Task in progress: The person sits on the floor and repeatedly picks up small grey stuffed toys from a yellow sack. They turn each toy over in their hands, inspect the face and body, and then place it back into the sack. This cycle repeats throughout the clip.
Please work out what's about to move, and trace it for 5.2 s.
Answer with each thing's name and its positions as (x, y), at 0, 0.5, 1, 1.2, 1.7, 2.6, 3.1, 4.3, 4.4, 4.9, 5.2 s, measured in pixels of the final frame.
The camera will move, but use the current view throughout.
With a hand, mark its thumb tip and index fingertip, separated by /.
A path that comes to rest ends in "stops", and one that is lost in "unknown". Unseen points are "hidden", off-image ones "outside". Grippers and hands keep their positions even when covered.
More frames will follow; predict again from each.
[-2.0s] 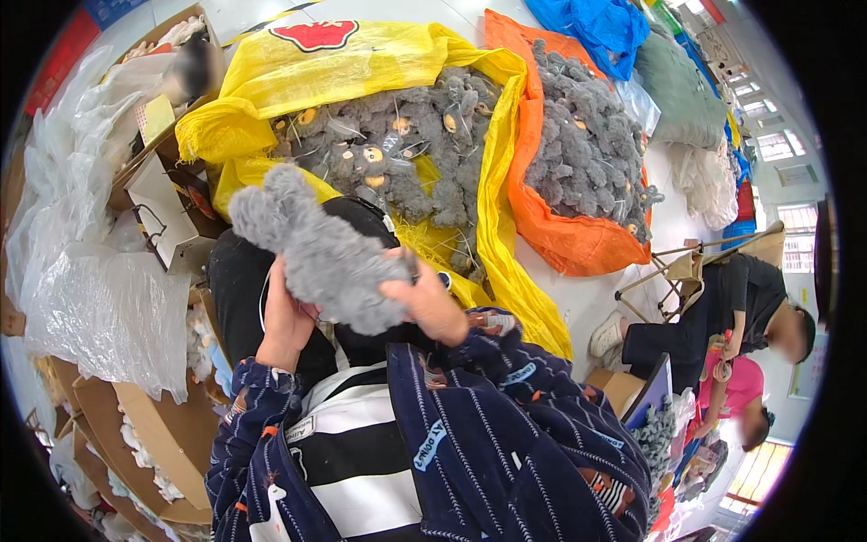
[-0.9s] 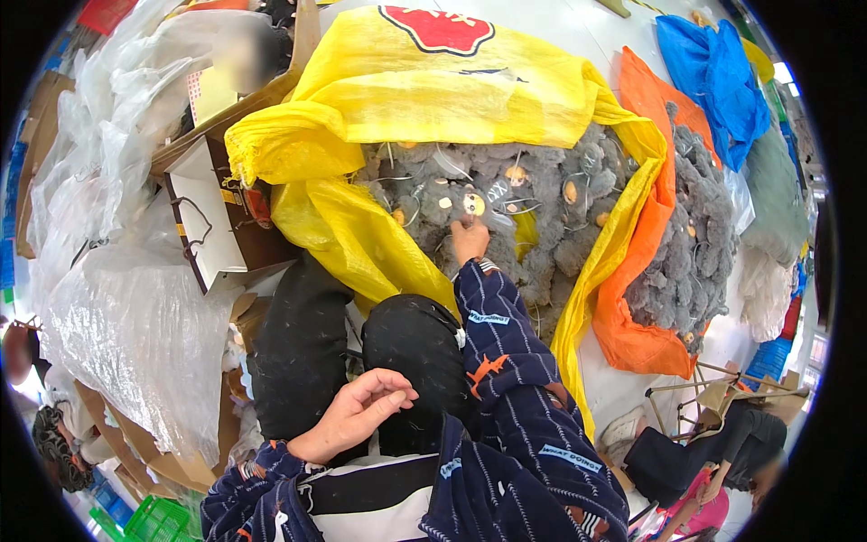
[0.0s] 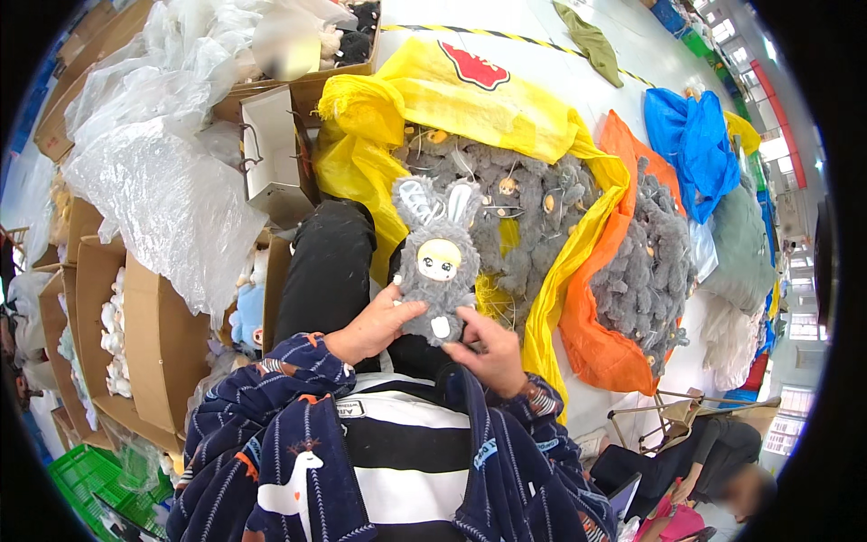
grey plush bunny doll: (438, 264) (440, 294) (423, 291) (420, 281) (412, 276) (414, 285) (411, 292) hidden hidden hidden hidden
small dark thread snips: (515, 264) (499, 294) (481, 325) (479, 326) (472, 335) (466, 329) hidden hidden hidden hidden hidden
left hand: (425, 304)/(432, 281) (427, 315)/(430, 294) (428, 325)/(437, 304) (426, 309)/(431, 288) (419, 294)/(420, 272) (422, 291)/(400, 246) (414, 283)/(400, 246) (407, 269)/(415, 264) (405, 269)/(412, 266) (400, 278)/(405, 279) (408, 278)/(412, 279)
right hand: (452, 342)/(462, 312) (455, 331)/(463, 332) (455, 326)/(458, 318) (452, 330)/(451, 320) (439, 339)/(445, 329) (439, 333)/(449, 301) (453, 334)/(457, 328) (580, 253)/(574, 251) (512, 265)/(511, 265) (493, 266)/(487, 275) (492, 257)/(487, 259)

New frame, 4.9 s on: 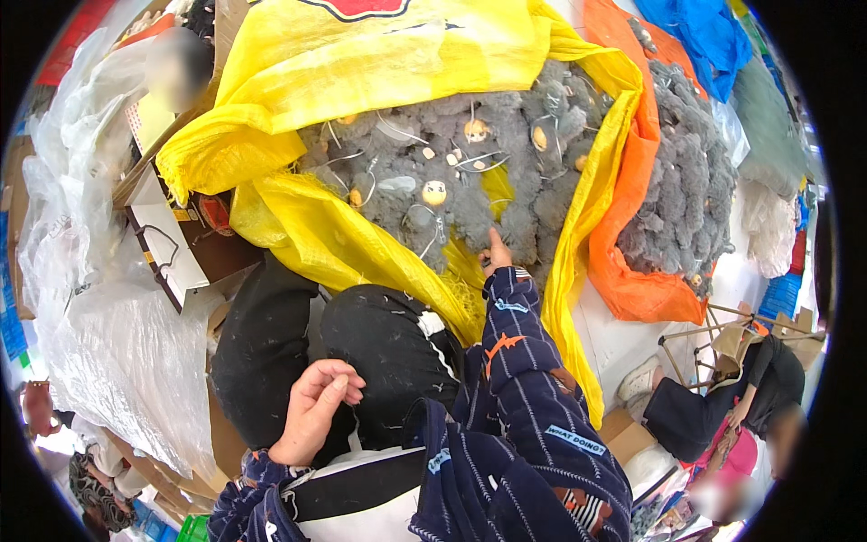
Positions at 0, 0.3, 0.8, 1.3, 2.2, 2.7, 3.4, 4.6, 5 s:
grey plush bunny doll: (470, 211) (466, 213) (390, 331) (390, 410) (379, 372) (362, 336) (370, 300) (795, 186) hidden
small dark thread snips: hidden hidden (492, 385) (464, 386) (437, 423) (473, 414) (434, 447) (637, 280) (582, 281)
left hand: (342, 379)/(350, 372) (349, 380)/(357, 373) (352, 401)/(354, 341) (367, 409)/(381, 367) (383, 430)/(393, 394) (369, 409)/(375, 372) (352, 420)/(359, 372) (349, 380)/(365, 362) (353, 376)/(363, 374)
right hand: (490, 228)/(487, 237) (484, 225)/(480, 226) (452, 387)/(464, 350) (430, 394)/(428, 381) (416, 428)/(424, 406) (464, 391)/(447, 372) (401, 446)/(408, 439) (599, 279)/(597, 264) (517, 307)/(523, 298)

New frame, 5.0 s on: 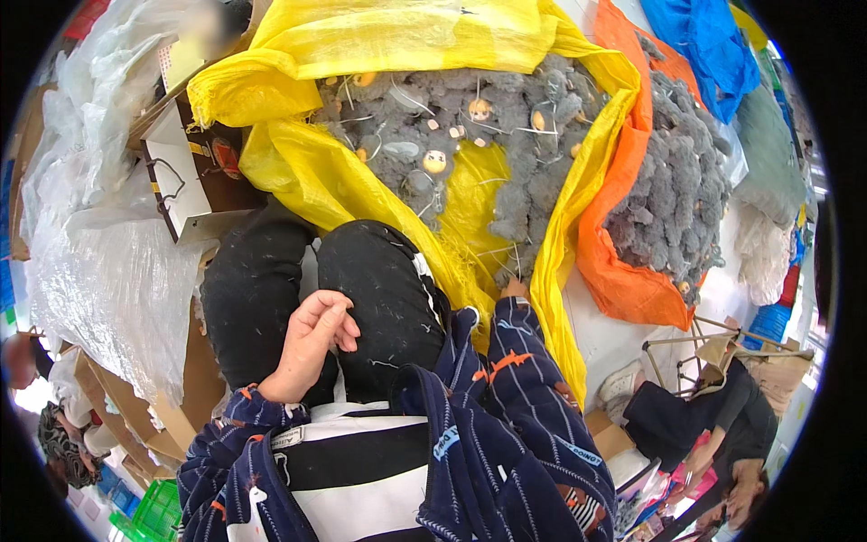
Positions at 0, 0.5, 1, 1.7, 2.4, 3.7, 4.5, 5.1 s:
grey plush bunny doll: (515, 266) (497, 252) (402, 255) (424, 279) (398, 259) (354, 247) (340, 274) (741, 171)
small dark thread snips: (570, 253) (524, 258) hidden hidden (439, 359) (385, 388) hidden hidden
left hand: (339, 304)/(348, 305) (345, 307)/(356, 308) (367, 342)/(363, 285) (379, 382)/(389, 337) (369, 356)/(373, 320) (297, 318)/(319, 276) (302, 287)/(319, 262) (339, 300)/(352, 294)
right hand: (504, 289)/(512, 281) (507, 262)/(510, 260) (363, 404)/(344, 383) (429, 265)/(398, 270) (409, 359)/(418, 333) (382, 378)/(377, 373) (389, 357)/(403, 316) (520, 244)/(518, 243)

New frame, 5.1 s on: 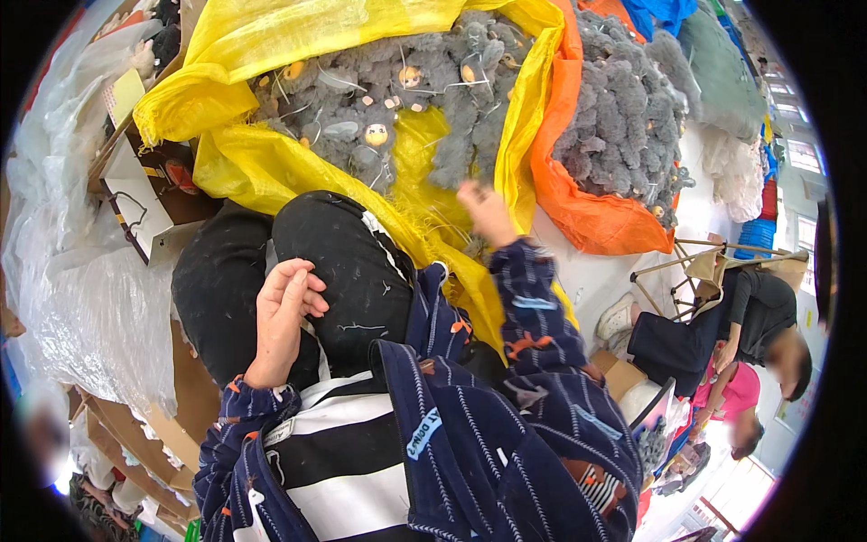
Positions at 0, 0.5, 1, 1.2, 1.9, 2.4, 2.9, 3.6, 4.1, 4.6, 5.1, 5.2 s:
grey plush bunny doll: hidden (479, 228) (455, 223) (429, 195) (457, 349) (349, 280) (351, 271) (353, 268) (348, 250) (335, 240) (315, 241) (325, 237)
small dark thread snips: hidden hidden (490, 209) (490, 223) (375, 387) (383, 281) (383, 268) (409, 269) (406, 276) (403, 280) (400, 285) (394, 291)
left hand: (296, 274)/(308, 266) (296, 275)/(307, 275) (302, 275)/(312, 275) (310, 295)/(309, 279) (380, 415)/(388, 391) (298, 324)/(296, 291) (305, 294)/(301, 270) (337, 335)/(331, 289) (340, 315)/(345, 289) (334, 313)/(337, 274) (330, 336)/(336, 281) (338, 330)/(343, 279)
right hand: (468, 190)/(468, 191) (466, 252)/(472, 251) (468, 218)/(467, 217) (467, 246)/(464, 240) (384, 433)/(374, 424) (385, 263)/(360, 272) (328, 275)/(334, 243) (375, 287)/(377, 266) (381, 285)/(375, 284) (368, 324)/(370, 307) (374, 301)/(374, 292) (366, 307)/(368, 288)

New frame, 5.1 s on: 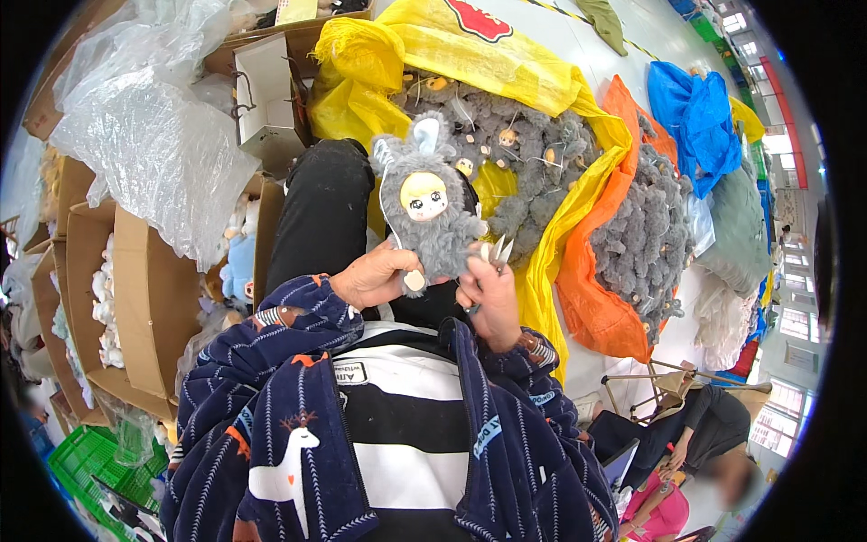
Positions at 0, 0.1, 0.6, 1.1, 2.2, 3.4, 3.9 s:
grey plush bunny doll: (427, 206) (429, 210) (425, 186) (428, 198) (704, 171) hidden hidden
small dark thread snips: (496, 257) (490, 260) (459, 271) (481, 263) hidden hidden (523, 309)
yellow woven sack: (469, 135) (469, 135) (469, 135) (469, 135) (469, 135) (461, 104) (454, 118)
left hand: (424, 271)/(447, 234) (427, 272)/(447, 239) (417, 232)/(425, 200) (439, 245)/(446, 216) (418, 227)/(427, 222) (384, 215)/(395, 215) (372, 213)/(382, 211)
right hand: (471, 261)/(469, 257) (458, 265)/(463, 254) (457, 280)/(457, 262) (456, 268)/(467, 242) (630, 237)/(638, 234) (370, 220)/(376, 165) (481, 312)/(483, 271)

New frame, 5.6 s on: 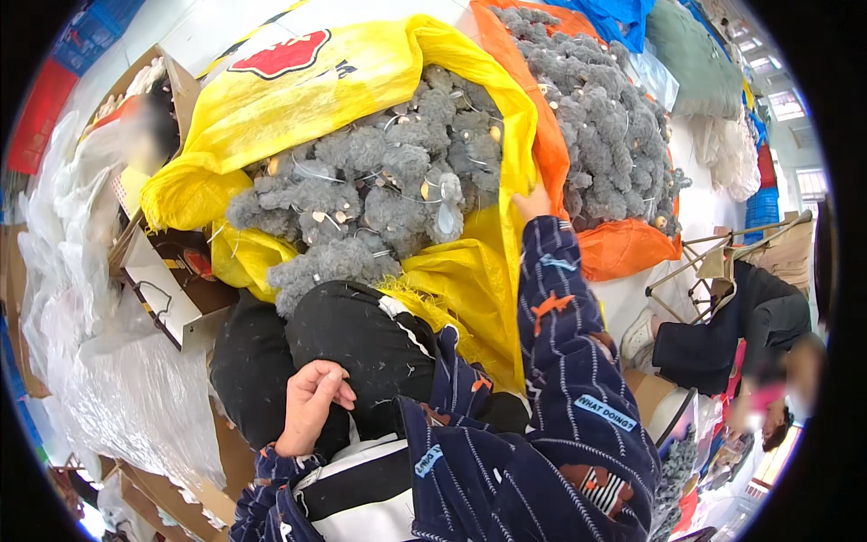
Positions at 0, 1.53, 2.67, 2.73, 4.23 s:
grey plush bunny doll: (442, 201) (442, 201) (442, 201) (442, 201) (366, 427)
yellow woven sack: (373, 183) (341, 167) stops
orange woven sack of toys: (589, 135) (558, 131) (577, 123) stops
left hand: (334, 371)/(345, 375) (313, 373)/(329, 402) (324, 365)/(344, 387) (323, 369)/(342, 387) (348, 433)/(324, 414)
right hand: (503, 191)/(522, 177) (480, 127)/(485, 122) (382, 228)/(382, 208) (399, 222)/(399, 199) (384, 412)/(379, 395)

